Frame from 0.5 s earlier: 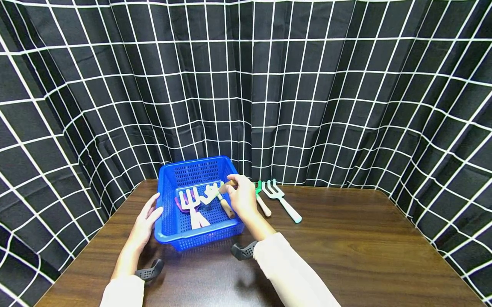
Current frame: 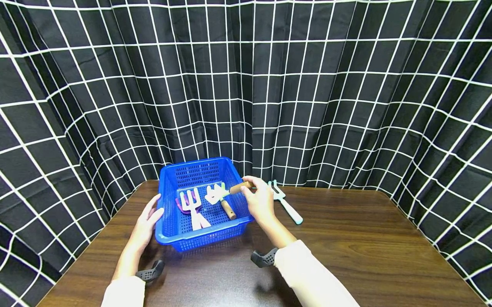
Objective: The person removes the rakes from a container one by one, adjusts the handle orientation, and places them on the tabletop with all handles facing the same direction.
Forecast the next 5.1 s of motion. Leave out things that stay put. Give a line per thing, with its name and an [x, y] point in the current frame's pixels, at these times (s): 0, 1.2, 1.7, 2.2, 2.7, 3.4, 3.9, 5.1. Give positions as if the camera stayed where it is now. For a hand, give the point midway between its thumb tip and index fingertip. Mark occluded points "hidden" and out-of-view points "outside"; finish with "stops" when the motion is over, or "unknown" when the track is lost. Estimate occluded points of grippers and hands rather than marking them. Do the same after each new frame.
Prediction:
pale yellow rake with wooden handle: [228, 191] [266, 185] [285, 191] [298, 193] [307, 197] [305, 198] stops
right hand: [247, 183] [293, 185] [311, 191] [323, 194] [331, 198] [325, 205] [322, 210] [322, 202]

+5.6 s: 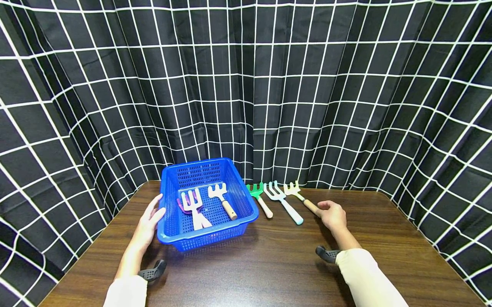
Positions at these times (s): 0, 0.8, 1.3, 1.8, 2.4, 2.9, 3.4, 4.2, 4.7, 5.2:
right hand: [323, 208] [323, 202] [305, 193] [280, 194] [265, 196] [254, 194] [244, 194] [229, 195] [226, 198] [220, 207]

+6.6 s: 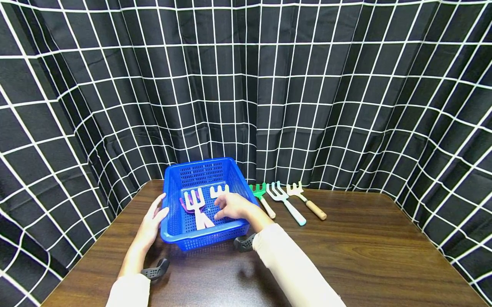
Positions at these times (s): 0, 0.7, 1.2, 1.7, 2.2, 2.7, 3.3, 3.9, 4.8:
pale green rake with wooden handle: [225, 200] [228, 199] [228, 200] [228, 199] [228, 196] [228, 191] [231, 191] [243, 186] [287, 186]
right hand: [220, 212] [225, 199] [227, 195] [231, 193] [236, 186] [240, 184] [249, 189] [267, 186] [312, 187]

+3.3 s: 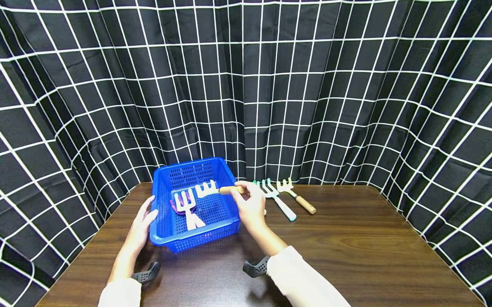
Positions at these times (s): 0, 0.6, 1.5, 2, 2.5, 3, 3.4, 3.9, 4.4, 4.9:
pale green rake with wooden handle: [219, 190] [231, 184] [275, 183] [291, 185] [307, 187] [317, 191] [326, 197] [324, 196] [319, 196] [317, 195]
right hand: [237, 187] [255, 184] [299, 182] [315, 185] [331, 188] [341, 192] [350, 197] [347, 202] [341, 207] [341, 208]

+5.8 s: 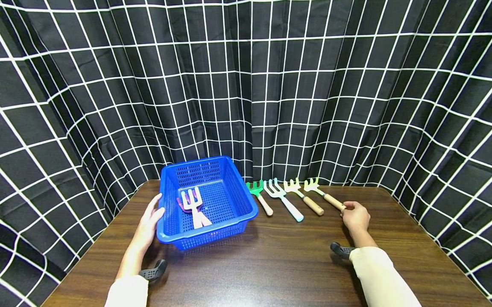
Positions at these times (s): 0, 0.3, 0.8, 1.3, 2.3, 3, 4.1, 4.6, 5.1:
right hand: [350, 209] [349, 208] [348, 208] [350, 208] [327, 192] [297, 191] [253, 198] [237, 199] [224, 199]

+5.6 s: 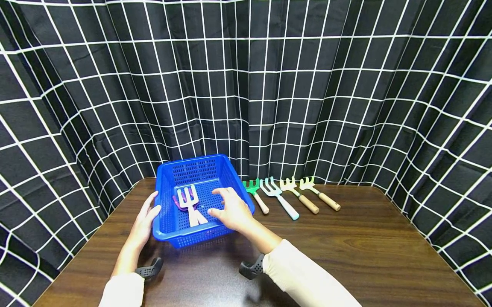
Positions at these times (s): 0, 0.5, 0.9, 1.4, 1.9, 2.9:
right hand: [215, 201] [210, 203] [202, 202] [195, 206] [189, 216] [191, 218]

